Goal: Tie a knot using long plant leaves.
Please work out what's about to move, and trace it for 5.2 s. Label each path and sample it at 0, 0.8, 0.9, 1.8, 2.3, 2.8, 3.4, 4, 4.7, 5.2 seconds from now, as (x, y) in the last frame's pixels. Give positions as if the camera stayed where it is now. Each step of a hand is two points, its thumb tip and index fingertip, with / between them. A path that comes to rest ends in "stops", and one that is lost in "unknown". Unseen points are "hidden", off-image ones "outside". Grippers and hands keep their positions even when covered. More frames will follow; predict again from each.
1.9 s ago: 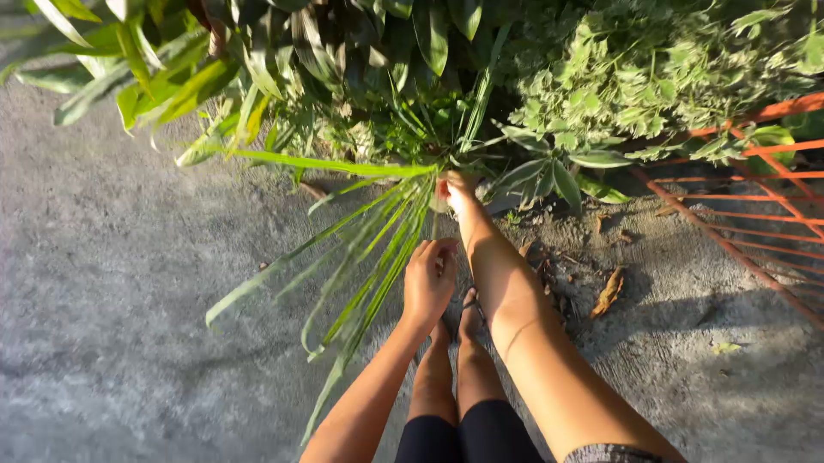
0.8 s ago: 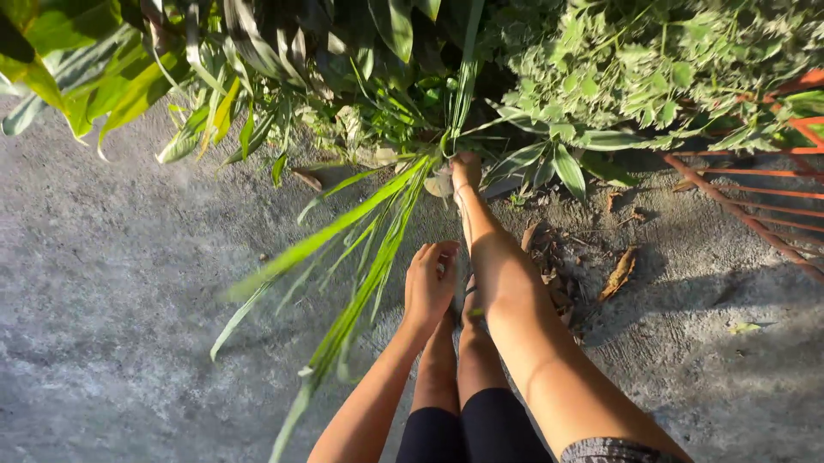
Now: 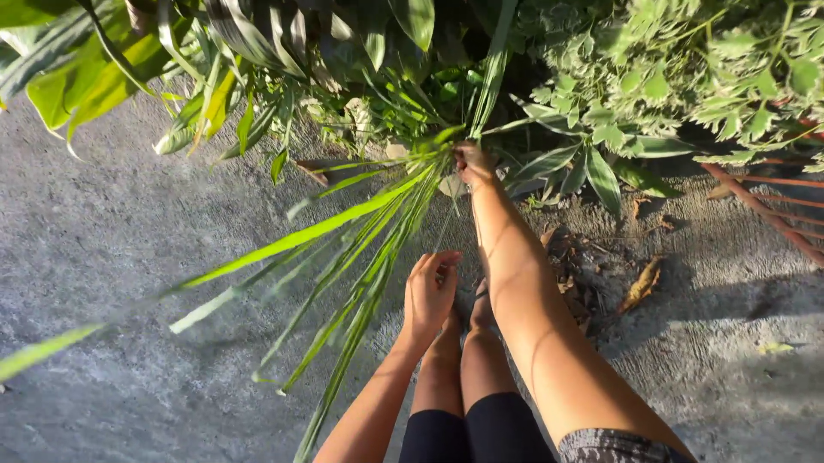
bunch of long green leaves: (373, 244) (384, 250) (386, 247) (386, 238) (379, 224) (384, 233) (368, 221) (387, 216) (386, 226) (385, 214)
left hand: (450, 267)/(455, 253) (427, 261)/(421, 253) (433, 260)/(401, 237) (444, 269)/(444, 256) (440, 270)/(441, 254) (452, 251)/(447, 221) (429, 209)/(430, 178) (428, 224)/(433, 189) (432, 232)/(437, 208) (436, 236)/(441, 217)
right hand: (455, 143)/(451, 145) (458, 171)/(457, 179) (453, 174)/(448, 181) (454, 152)/(452, 154) (454, 139)/(456, 140) (461, 139)/(458, 141) (442, 145)/(444, 154) (463, 124)/(459, 127) (459, 112)/(455, 113) (474, 117)/(477, 122)

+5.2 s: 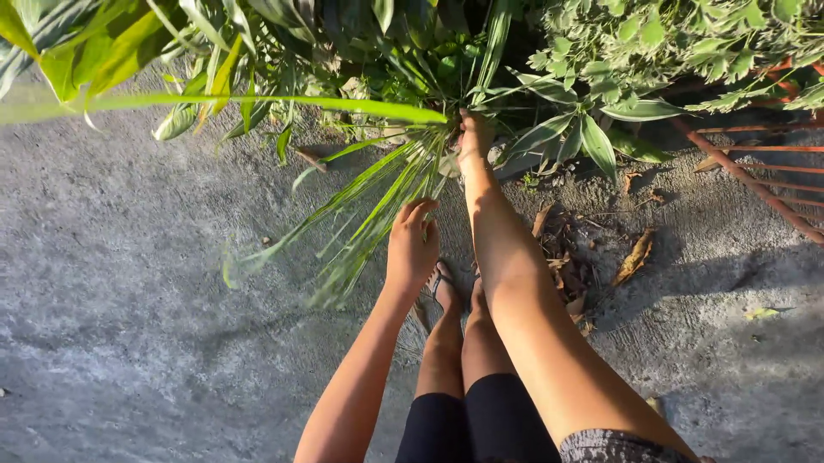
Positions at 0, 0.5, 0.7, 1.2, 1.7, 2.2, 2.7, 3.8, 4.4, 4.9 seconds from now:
bunch of long green leaves: (380, 206) (373, 211) (374, 221) (369, 203) (412, 170) hidden hidden (539, 368) (385, 231) (415, 205)
left hand: (431, 222)/(435, 204) (428, 223)/(433, 201) (425, 223)/(430, 203) (427, 231)/(430, 212) (443, 264)/(451, 243) (444, 279)/(445, 255) (495, 296)/(497, 283) (528, 340)/(532, 325) (412, 265)/(418, 246) (412, 286)/(417, 273)
right hand: (463, 109)/(466, 113) (461, 98)/(462, 102) (461, 106)/(458, 106) (466, 102)/(462, 106) (590, 121)/(559, 111) unknown

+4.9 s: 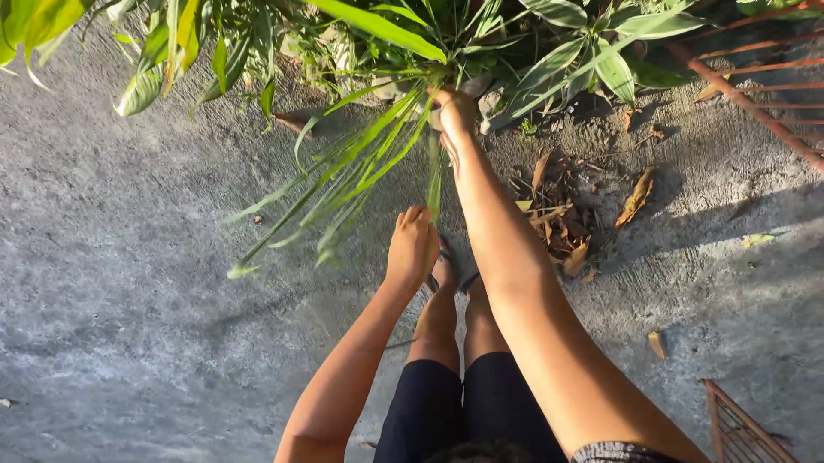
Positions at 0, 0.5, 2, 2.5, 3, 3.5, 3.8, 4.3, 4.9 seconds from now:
bunch of long green leaves: (418, 148) (433, 173) (402, 163) (408, 179) (401, 182) (407, 181) (421, 178) (427, 174) (417, 184)
left hand: (430, 226)/(433, 213) (427, 237)/(426, 221) (382, 186)/(376, 179) (399, 193)/(395, 181) (399, 191)/(376, 175) (418, 244)/(386, 228) (436, 240)/(427, 227) (424, 217)/(422, 193) (397, 184)/(391, 161)

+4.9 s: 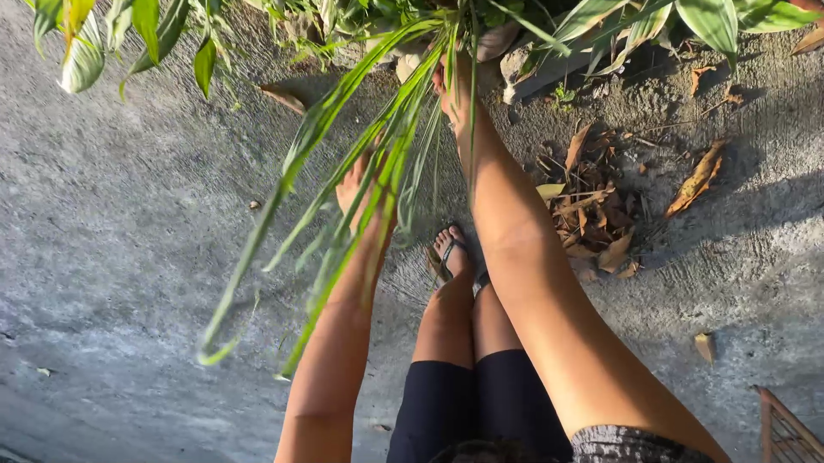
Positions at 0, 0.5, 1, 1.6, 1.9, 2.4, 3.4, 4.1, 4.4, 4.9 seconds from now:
bunch of long green leaves: (418, 161) (402, 151) (402, 129) (440, 158) (467, 170) (493, 142) (475, 137) (468, 138) (463, 163) (467, 163)
left hand: (384, 163)/(376, 134) (385, 169)/(381, 163) (388, 162)/(385, 150) (409, 181)/(407, 167) (475, 108)/(468, 107) (488, 46)/(491, 65) (475, 100)/(476, 105) outside (505, 73)/(523, 50) (483, 95)/(500, 70)
right hand: (442, 51)/(431, 51) (437, 66)/(433, 60) (426, 47)/(418, 38) (428, 45)/(433, 42) (467, 56)/(459, 56) (490, 15)/(481, 21) outside (505, 8)/(497, 27) (483, 10)/(472, 3) (467, 4)/(455, 9)

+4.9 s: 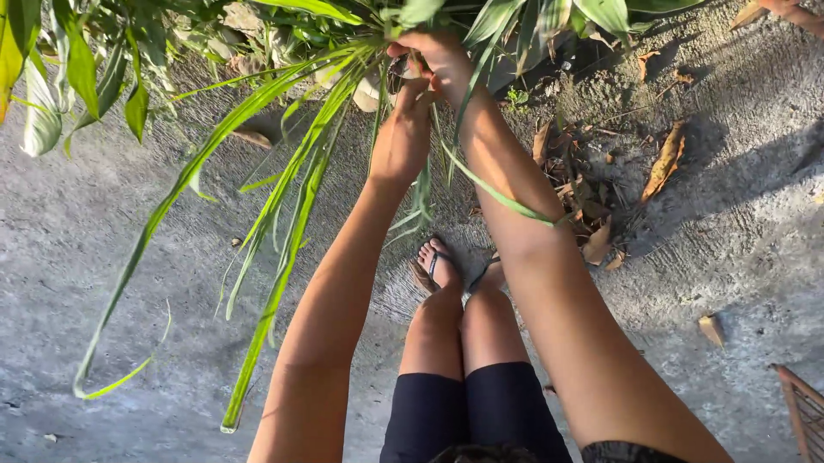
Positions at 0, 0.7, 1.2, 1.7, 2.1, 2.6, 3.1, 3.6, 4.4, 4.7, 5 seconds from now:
bunch of long green leaves: (422, 180) (432, 148) (407, 152) (347, 167) (378, 171) (439, 254) (692, 455) outside outside outside outside
left hand: (422, 115)/(434, 90) (394, 161)/(404, 112) (299, 154)/(284, 133) (333, 168)/(330, 163) (353, 161)/(356, 157) (456, 219)/(449, 207) (749, 458)/(765, 435) outside outside outside outside
right hand: (400, 33)/(392, 38) (420, 27)/(411, 36) (412, 52)/(409, 69) (356, 83)/(351, 99) (377, 79)/(373, 89) (469, 189)/(456, 177) outside/(783, 389) outside outside outside outside

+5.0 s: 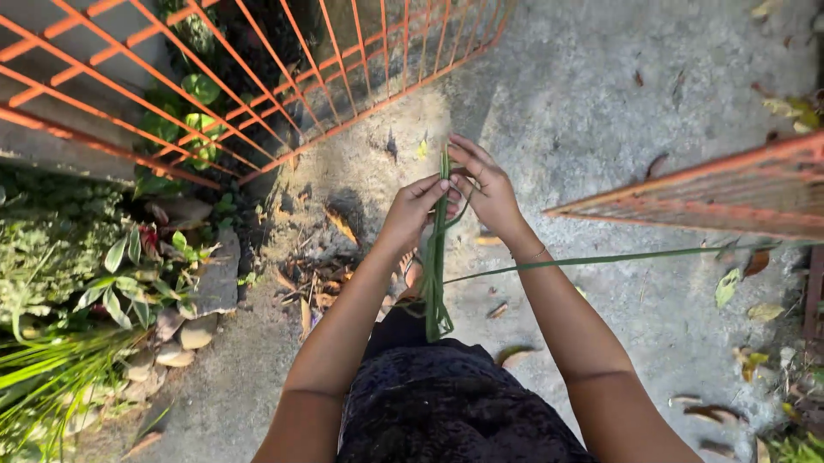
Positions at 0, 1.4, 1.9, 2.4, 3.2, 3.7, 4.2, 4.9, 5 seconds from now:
bunch of long green leaves: (436, 244) (389, 115) (435, 155) (434, 167) (369, 175) (394, 158) (397, 183) (389, 186) (376, 186)
left hand: (444, 182)/(454, 181) (352, 86)/(348, 81) (370, 137)/(361, 122) (396, 166)/(388, 158) (375, 197)/(370, 189) (388, 235)/(386, 221) (364, 223)/(353, 221) (357, 242)/(354, 234) (365, 237)/(363, 225)
right hand: (455, 178)/(447, 150) (403, 127)/(381, 94) (412, 143)/(418, 157) (407, 174)/(417, 183) (396, 163)/(396, 171) (406, 193)/(396, 196) (394, 184)/(388, 183) (384, 199)/(375, 192) (379, 195)/(367, 193)

